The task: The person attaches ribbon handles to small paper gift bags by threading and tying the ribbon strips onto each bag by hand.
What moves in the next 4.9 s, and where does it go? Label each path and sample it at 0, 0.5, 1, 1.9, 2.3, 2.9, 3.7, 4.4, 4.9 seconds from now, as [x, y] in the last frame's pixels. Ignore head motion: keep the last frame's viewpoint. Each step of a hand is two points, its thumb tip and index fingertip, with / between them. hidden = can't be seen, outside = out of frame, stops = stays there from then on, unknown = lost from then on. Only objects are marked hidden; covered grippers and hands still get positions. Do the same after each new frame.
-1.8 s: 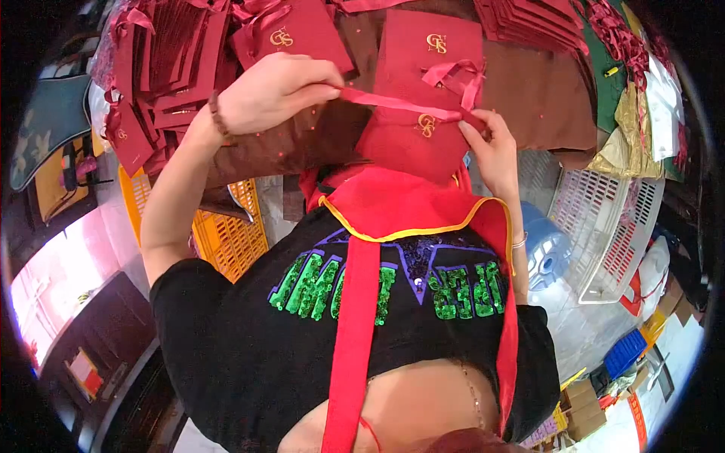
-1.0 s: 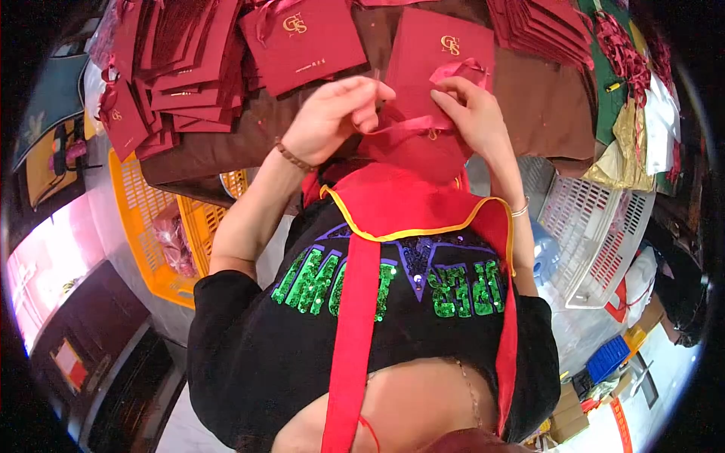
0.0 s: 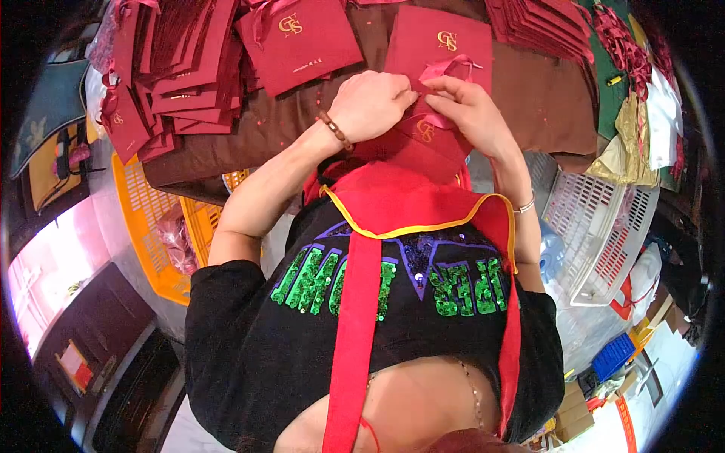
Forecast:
burgundy paper gift bag with gold logo: [417, 142] [416, 143] [408, 145] [391, 136] [400, 136] [393, 135] [407, 96] [274, 22] [278, 43]
pink satin ribbon strip: [428, 118] [428, 120] [415, 131] [394, 113] [396, 129] [388, 133] [444, 64] outside [271, 10]
left hand: [413, 95]/[397, 99] [417, 95]/[401, 95] [409, 101]/[402, 80] [421, 52]/[418, 57] [426, 55]/[430, 65] [458, 90]/[434, 101] [388, 19]/[387, 1] [231, 64]/outside [346, 27]/outside
right hand: [429, 99]/[421, 88] [433, 101]/[427, 85] [427, 108]/[427, 91] [410, 125]/[408, 114] [431, 142]/[455, 98] [419, 149]/[444, 95] [442, 119]/[470, 68] [467, 80]/[474, 58] [493, 85]/[500, 71]

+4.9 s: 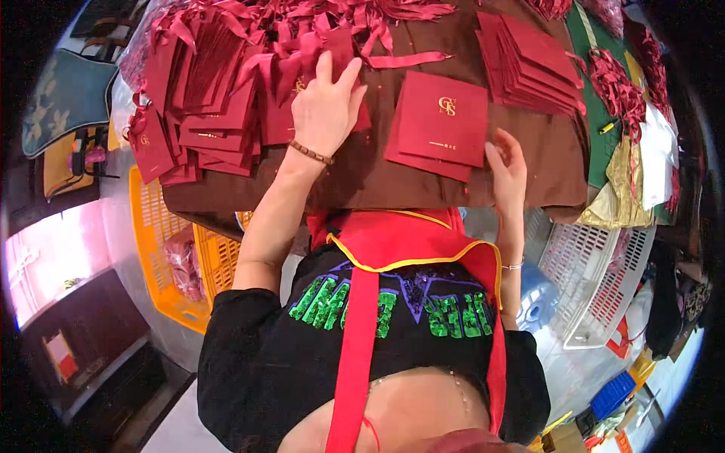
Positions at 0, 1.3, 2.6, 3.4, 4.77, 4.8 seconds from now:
burgundy paper gift bag with gold logo: [443, 118] [415, 193] [420, 193] [426, 200] stops
pink satin ribbon strip: [408, 60] [408, 60] [393, 106] [388, 115] stops
left hand: [358, 90]/[356, 62] [405, 164]/[408, 156] [424, 160]/[431, 162] [433, 172]/[427, 168] [429, 169]/[418, 167] [429, 170]/[419, 168]
right hand: [487, 145]/[494, 130] [446, 172]/[456, 154] [454, 159]/[448, 162] [448, 175]/[448, 161] [444, 183]/[442, 169] [444, 183]/[442, 170]

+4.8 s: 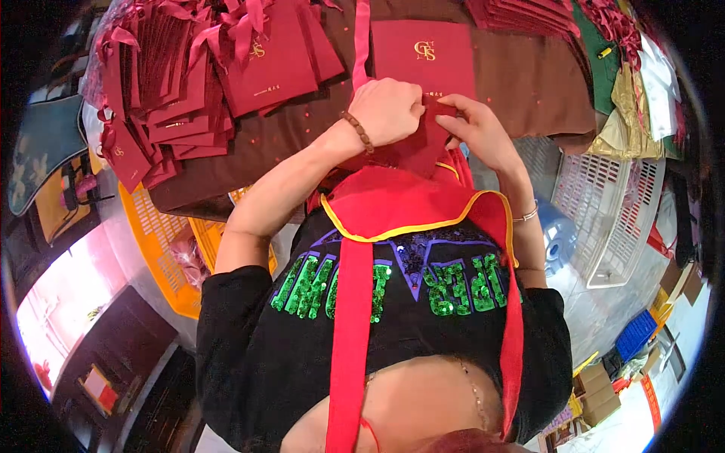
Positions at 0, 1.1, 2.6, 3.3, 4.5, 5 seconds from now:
burgundy paper gift bag with gold logo: [417, 140] [382, 141] [415, 120] [407, 132] [403, 141] [404, 140]
pink satin ribbon strip: [361, 54] [357, 109] [368, 94] [394, 113] [392, 121] [404, 118]
left hand: [419, 108]/[408, 107] [412, 113]/[409, 114] [284, 92]/[299, 80] [369, 88]/[372, 83] [371, 92]/[372, 90] [381, 95]/[381, 90]
right hand: [439, 120]/[434, 106] [431, 124]/[427, 109] [476, 84]/[477, 67] [426, 83]/[419, 76] [400, 89]/[397, 82] [405, 91]/[395, 88]

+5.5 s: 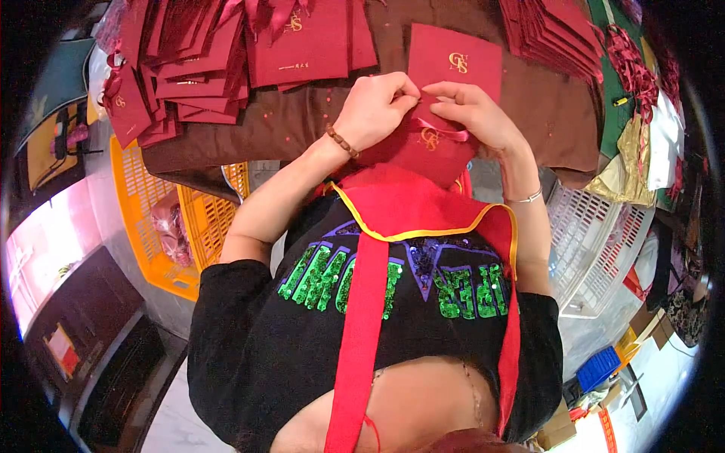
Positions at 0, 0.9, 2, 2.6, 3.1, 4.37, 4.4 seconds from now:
burgundy paper gift bag with gold logo: [419, 147] [406, 144] [395, 137] [413, 139] [407, 123] [418, 119] [417, 120]
pink satin ribbon strip: [428, 125] [409, 137] [406, 116] [416, 146] [459, 88] [426, 96] [424, 97]
left hand: [412, 98]/[412, 93] [413, 91]/[412, 86] [422, 75]/[415, 76] [466, 83]/[452, 104] outside outside outside
right hand: [432, 105]/[418, 95] [423, 119]/[431, 105] [412, 133]/[416, 125] [449, 146]/[475, 83] [451, 134]/[468, 92] [455, 100]/[471, 79] [454, 97]/[469, 76]

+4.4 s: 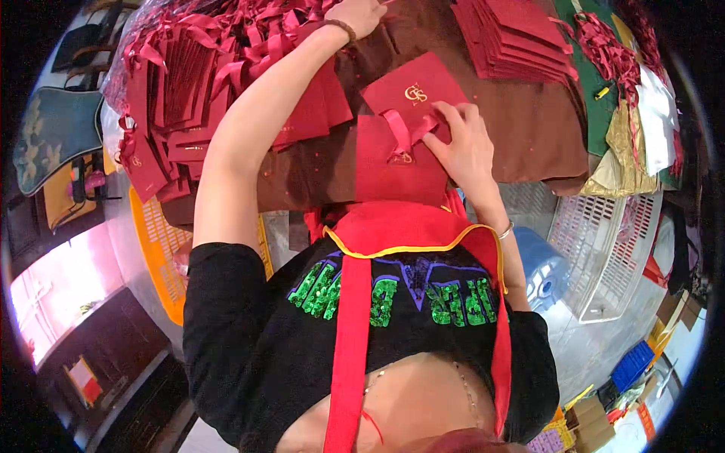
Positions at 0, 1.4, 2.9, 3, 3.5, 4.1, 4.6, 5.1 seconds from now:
burgundy paper gift bag with gold logo: [399, 161] [409, 179] [415, 180] [414, 181] [418, 182] [418, 182] [420, 182] [425, 187]
pink satin ribbon strip: [402, 138] [448, 106] [435, 107] stops
pink satin ribbon strip: [387, 7] [368, 93] stops
left hand: [383, 8]/[367, 15] [407, 156]/[406, 156] [416, 152]/[415, 150] [415, 151]/[414, 149] [420, 151]/[418, 148] [419, 151]/[416, 149] [420, 152]/[417, 152] [421, 161]/[419, 162]
right hand: [430, 132]/[440, 110] [440, 156]/[444, 144] [435, 155]/[431, 149] stops

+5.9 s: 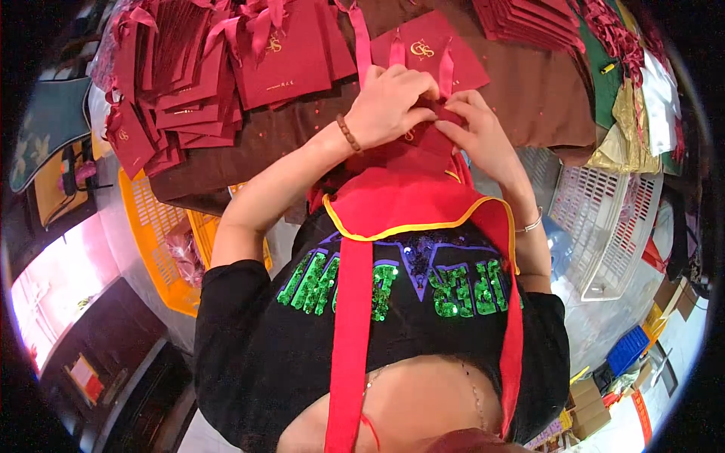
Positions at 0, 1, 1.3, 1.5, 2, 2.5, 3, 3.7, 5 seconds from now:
burgundy paper gift bag with gold logo: [410, 145] [402, 134] [397, 137] [398, 139] [403, 129] [402, 130] [407, 135] [406, 138] [413, 143]
pink satin ribbon strip: [446, 70] [448, 74] [443, 75] [447, 72] [451, 73] [407, 54] [412, 59] [409, 62] [415, 62]
pink satin ribbon strip: [362, 51] [368, 109] [365, 113] [368, 112] [380, 131] [396, 128] [363, 112] [392, 132] [417, 124]
left hand: [433, 112]/[429, 101] [450, 77]/[430, 84] [428, 114]/[420, 112] [436, 114]/[430, 113] [408, 69]/[415, 55] [376, 138]/[376, 129] [294, 120]/[296, 117] [388, 105]/[386, 99] [401, 101]/[399, 100]
right hand: [441, 124]/[442, 111] [438, 125]/[442, 116] [435, 127]/[440, 115] [439, 126]/[445, 116] [448, 120]/[453, 102] [413, 83]/[409, 73] [417, 94]/[411, 89] [416, 99]/[410, 93] [421, 100]/[413, 91]

